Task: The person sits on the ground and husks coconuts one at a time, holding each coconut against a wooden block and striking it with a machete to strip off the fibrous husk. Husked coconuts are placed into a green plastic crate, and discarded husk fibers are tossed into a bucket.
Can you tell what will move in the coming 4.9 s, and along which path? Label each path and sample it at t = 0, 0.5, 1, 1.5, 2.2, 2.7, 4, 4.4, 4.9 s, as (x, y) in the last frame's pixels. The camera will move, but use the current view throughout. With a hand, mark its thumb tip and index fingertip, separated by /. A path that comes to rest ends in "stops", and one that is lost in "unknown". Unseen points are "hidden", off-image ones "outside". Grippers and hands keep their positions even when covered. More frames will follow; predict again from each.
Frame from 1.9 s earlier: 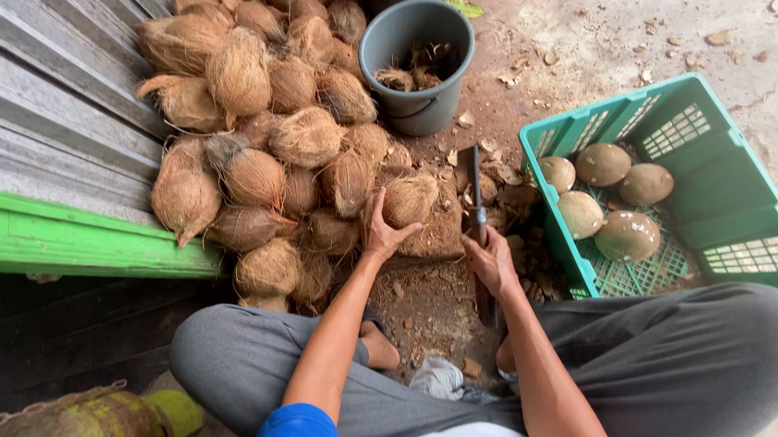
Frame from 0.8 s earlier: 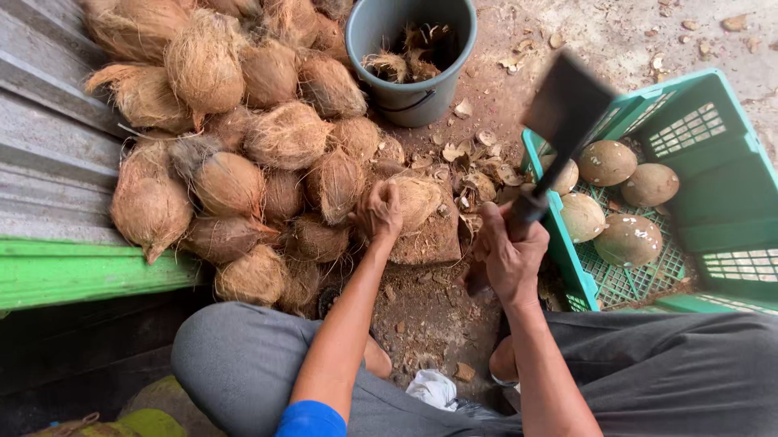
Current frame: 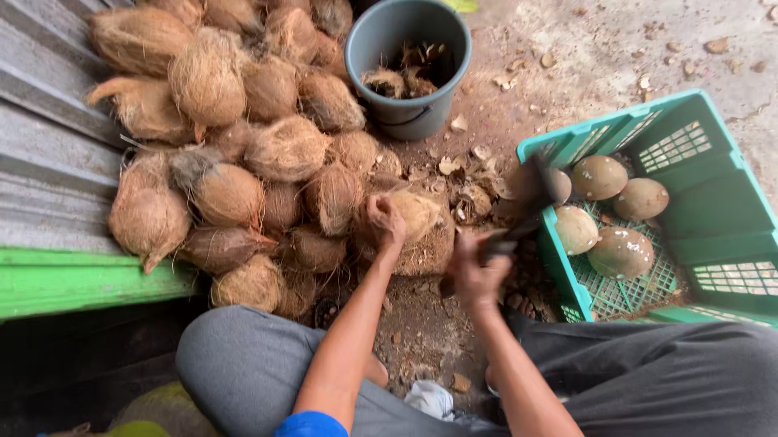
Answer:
wooden-handled machete: (501, 243) (451, 255) (489, 228) (495, 226) (492, 222) (505, 214) (445, 265) (468, 244) (476, 259)
fibrous light-brown coconut: (408, 216) (408, 224) (411, 224) (410, 223) (408, 225) (403, 225) (404, 234) (406, 228) (406, 227)
left hand: (382, 197)/(383, 205) (393, 206)/(389, 213) (385, 205)/(389, 209) (389, 211)/(390, 215) (391, 210)/(384, 216) (386, 210)/(382, 218) (413, 226)/(390, 207) (398, 209)/(382, 212) (393, 208)/(386, 219)
right hand: (469, 237)/(471, 247) (436, 257)/(437, 266) (466, 249)/(465, 253) (463, 246)/(466, 263) (463, 244)/(467, 262) (475, 233)/(480, 255) (435, 288)/(445, 302) (443, 261)/(444, 271) (445, 260)/(451, 280)

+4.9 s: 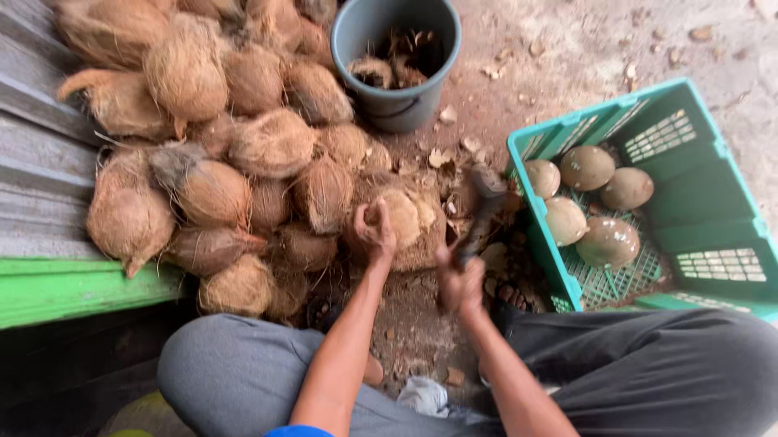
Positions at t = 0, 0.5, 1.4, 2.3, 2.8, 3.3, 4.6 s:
wooden-handled machete: (467, 249) (439, 255) (453, 247) (435, 257) (458, 229) stops
fibrous light-brown coconut: (396, 218) (390, 218) (394, 224) (387, 223) (384, 235) (385, 240) (374, 230)
long strip of coconut husk: hidden hidden hidden hidden hidden (406, 260) (393, 268)
left hand: (383, 199)/(376, 210) (373, 202)/(368, 211) (384, 199)/(377, 202) (405, 212)/(376, 212) (391, 240)/(358, 197) (388, 266)/(376, 207) (394, 208)/(377, 200)
right hand: (436, 251)/(442, 270) (430, 263)/(425, 265) (439, 259)/(432, 268) (424, 275)/(425, 279) (453, 237)/(466, 226) (408, 245)/(399, 257) (383, 290)/(394, 289)

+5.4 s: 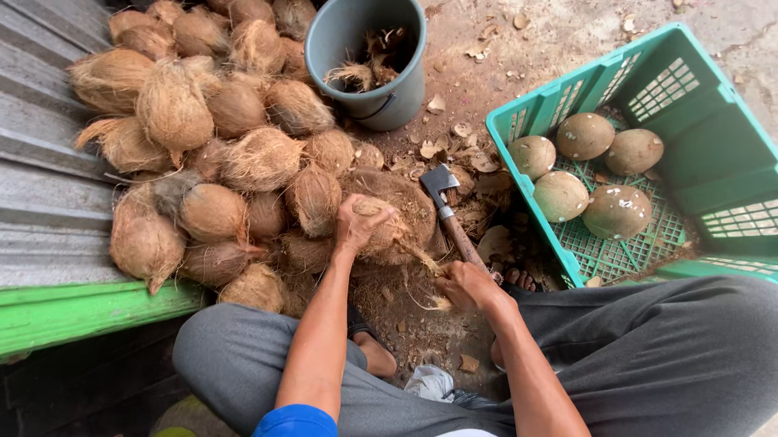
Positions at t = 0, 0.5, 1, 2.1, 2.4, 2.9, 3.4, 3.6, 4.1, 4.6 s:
wooden-handled machete: (451, 222) (451, 222) (458, 210) (441, 241) (434, 242) (430, 250) (430, 243) (436, 236) (458, 218) (482, 235)
fibrous light-brown coconut: (374, 225) (383, 226) stops
long strip of coconut husk: (427, 260) (458, 242) (458, 242) (458, 242) (458, 242) (458, 242) (458, 242) (458, 242) (450, 270) (444, 290)
left hand: (388, 210)/(372, 203) (393, 208)/(368, 201) (383, 208)/(362, 196) (377, 194)/(380, 200) (372, 197)/(373, 205) (368, 205)/(369, 206) (359, 203)/(364, 207) (356, 209)/(363, 213) (350, 210)/(360, 214) (358, 208)/(364, 212)
right hand: (437, 280)/(450, 287) (452, 244)/(465, 230) (453, 227)/(464, 208) (439, 252)/(441, 263) (427, 256)/(434, 267) (423, 264)/(433, 274) (423, 260)/(432, 270) (423, 256)/(430, 266) (448, 238)/(454, 243) (465, 255)/(480, 253)

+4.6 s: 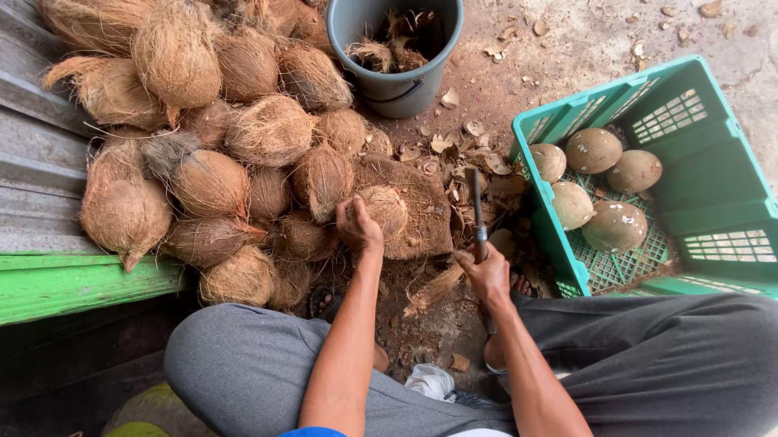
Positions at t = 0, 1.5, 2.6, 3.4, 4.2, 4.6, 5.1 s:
wooden-handled machete: (481, 237) (504, 209) (479, 215) (439, 245) (444, 235) (427, 240) (428, 246)
long strip of coconut husk: (435, 289) (438, 277) (398, 38) stops
left hand: (354, 196)/(359, 202) (365, 195)/(368, 202) (383, 187)/(379, 193) (361, 187)/(367, 207) (366, 189)/(368, 206) (367, 184)/(372, 203) (372, 186)/(369, 207)
right hand: (457, 255)/(470, 254) (476, 242)/(493, 226) (465, 228)/(470, 237) (430, 250)/(434, 256) (427, 245)/(433, 253) (428, 247)/(433, 253) (423, 253)/(425, 261)

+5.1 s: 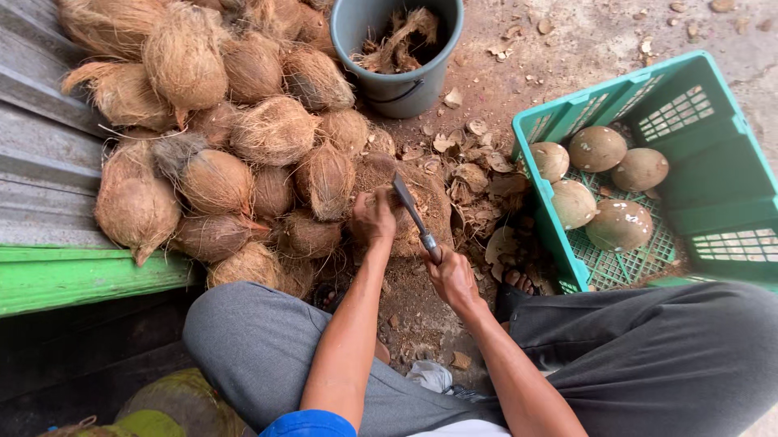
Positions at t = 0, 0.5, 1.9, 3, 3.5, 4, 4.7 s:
wooden-handled machete: (430, 244) (444, 240) (447, 233) (446, 231) (445, 239) (446, 233) (454, 224)
left hand: (377, 185)/(374, 205) (372, 188)/(375, 201) (369, 179)/(377, 195) (376, 177)/(387, 190) (379, 177)/(388, 192) (384, 189)/(371, 197) (369, 170)/(377, 189)

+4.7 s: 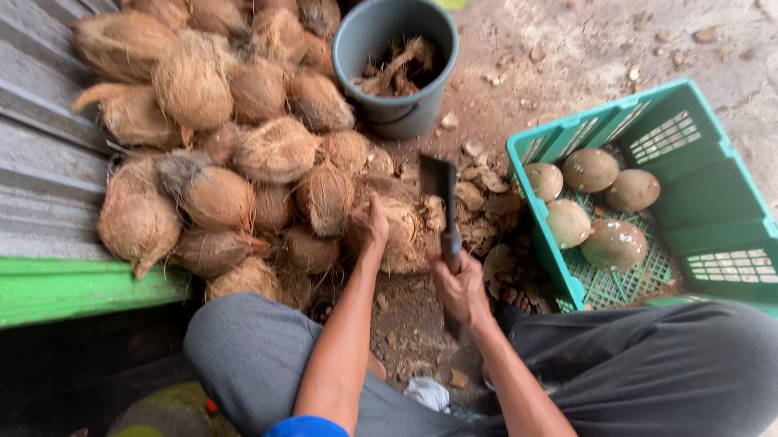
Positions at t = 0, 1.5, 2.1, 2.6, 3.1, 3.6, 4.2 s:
wooden-handled machete: (451, 244) (428, 254) (450, 247) (452, 246) (439, 259) stops
left hand: (368, 190)/(376, 209) (375, 204)/(387, 221) (384, 201)/(386, 217) (393, 202)/(380, 219) (381, 198)/(382, 203) (382, 198)/(384, 199) (375, 206)/(381, 211)

